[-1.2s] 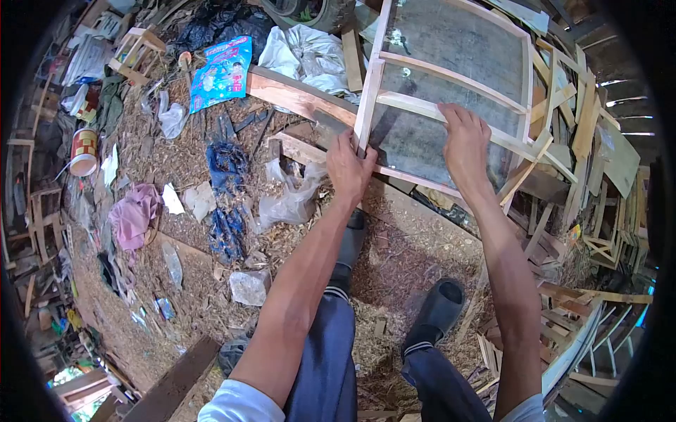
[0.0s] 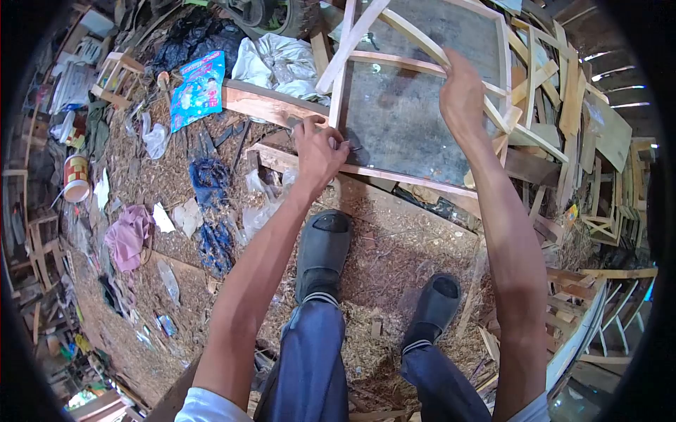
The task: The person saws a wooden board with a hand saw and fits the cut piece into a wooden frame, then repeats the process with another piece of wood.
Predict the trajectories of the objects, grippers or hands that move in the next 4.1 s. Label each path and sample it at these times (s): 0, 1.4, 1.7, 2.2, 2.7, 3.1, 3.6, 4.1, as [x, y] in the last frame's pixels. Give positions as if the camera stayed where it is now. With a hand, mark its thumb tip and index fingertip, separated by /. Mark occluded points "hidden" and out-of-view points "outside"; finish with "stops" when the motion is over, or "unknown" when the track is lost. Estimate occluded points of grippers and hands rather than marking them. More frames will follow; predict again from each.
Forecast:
long wooden slat with two crosspieces: [465, 76] [460, 110] [454, 104] [468, 115] [482, 119] stops
small wooden block: hidden hidden [486, 180] [486, 180] [486, 180] [485, 179] [501, 172] [502, 184]
left hand: [343, 145]/[338, 139] [340, 146]/[338, 136] [340, 146]/[335, 138] [344, 146]/[337, 139] [483, 178]/[485, 165] [482, 178]/[480, 169] [504, 173]/[498, 174] [500, 171]/[488, 160]
right hand: [450, 68]/[446, 50] [425, 103]/[414, 93] [417, 102]/[407, 91] [509, 141]/[501, 135] [511, 184]/[509, 168] [506, 187]/[507, 170] [504, 187]/[508, 174] [504, 194]/[507, 188]

